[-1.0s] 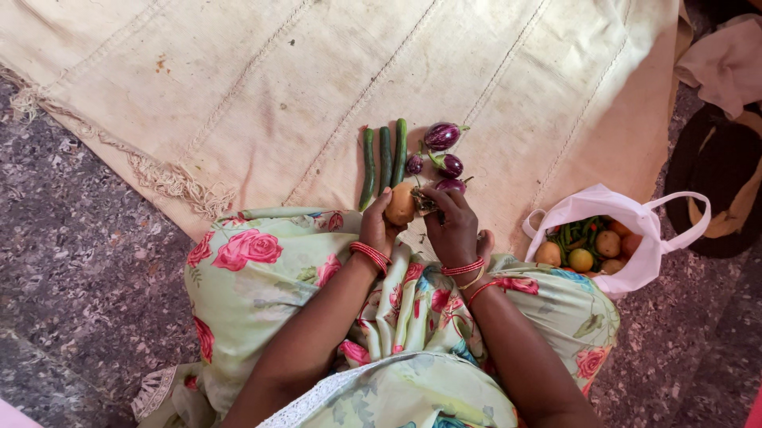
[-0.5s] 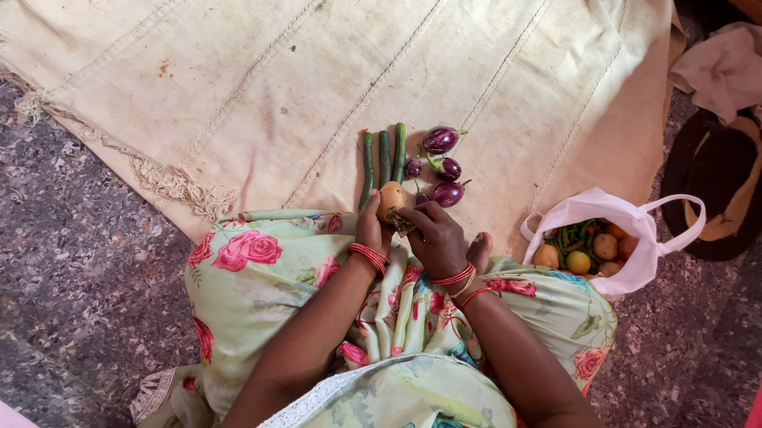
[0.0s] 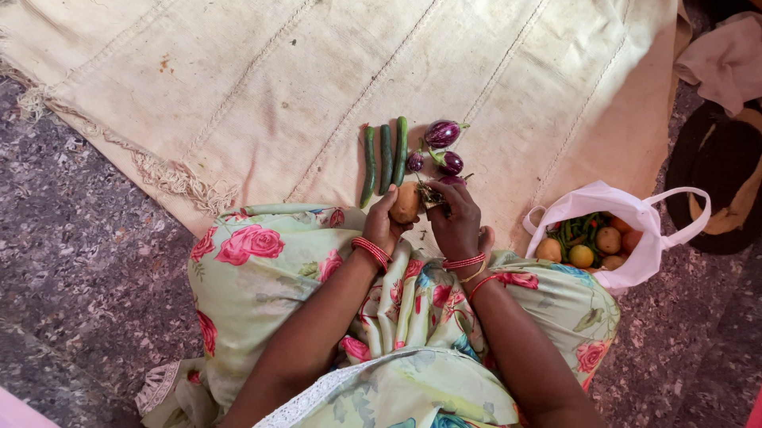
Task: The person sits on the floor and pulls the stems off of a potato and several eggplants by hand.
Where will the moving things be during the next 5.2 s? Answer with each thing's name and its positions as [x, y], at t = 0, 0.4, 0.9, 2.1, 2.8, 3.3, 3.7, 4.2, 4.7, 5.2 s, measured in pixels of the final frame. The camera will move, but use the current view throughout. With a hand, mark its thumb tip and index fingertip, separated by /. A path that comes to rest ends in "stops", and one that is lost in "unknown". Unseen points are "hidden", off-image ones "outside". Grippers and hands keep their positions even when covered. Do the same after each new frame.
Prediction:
round tan potato: [406, 202] [394, 193] [400, 201] [394, 196] [390, 187] [327, 143] [316, 146] [323, 151] [318, 146] [318, 146]
small dark bunch of stems: [431, 197] [405, 217] [423, 200] [403, 215] [416, 203] [414, 206] [419, 203] [429, 197] hidden hidden
left hand: [392, 187]/[408, 191] [372, 182]/[394, 183] [388, 186]/[395, 185] [376, 184]/[394, 185] [383, 187]/[394, 176] [344, 151]/[318, 136] [334, 153]/[310, 141] [349, 152]/[326, 133] [387, 381]/[413, 400] [340, 335]/[350, 339]
right hand: [434, 207]/[430, 182] [410, 219]/[403, 201] [426, 205]/[422, 186] [412, 220]/[404, 202] [419, 213]/[415, 192] [417, 213]/[412, 194] [420, 210]/[421, 195] [429, 207]/[426, 176] [458, 196]/[449, 183] [593, 210]/[598, 212]

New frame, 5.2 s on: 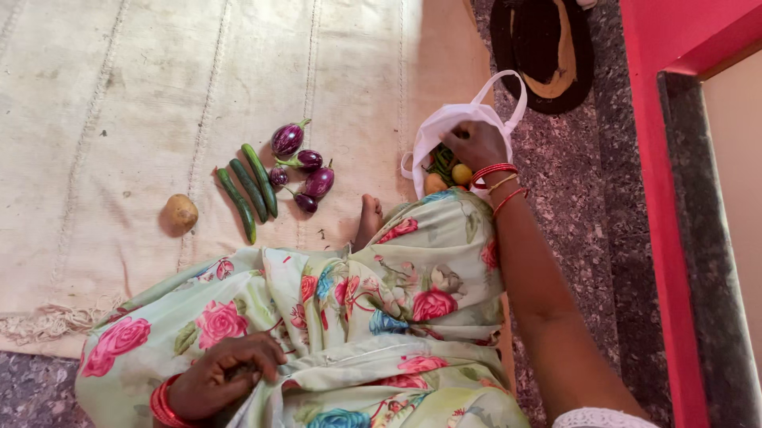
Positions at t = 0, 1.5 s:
left hand: [259, 379]/[269, 377] [262, 224]/[285, 218]
right hand: [443, 135]/[452, 133] [297, 227]/[297, 200]

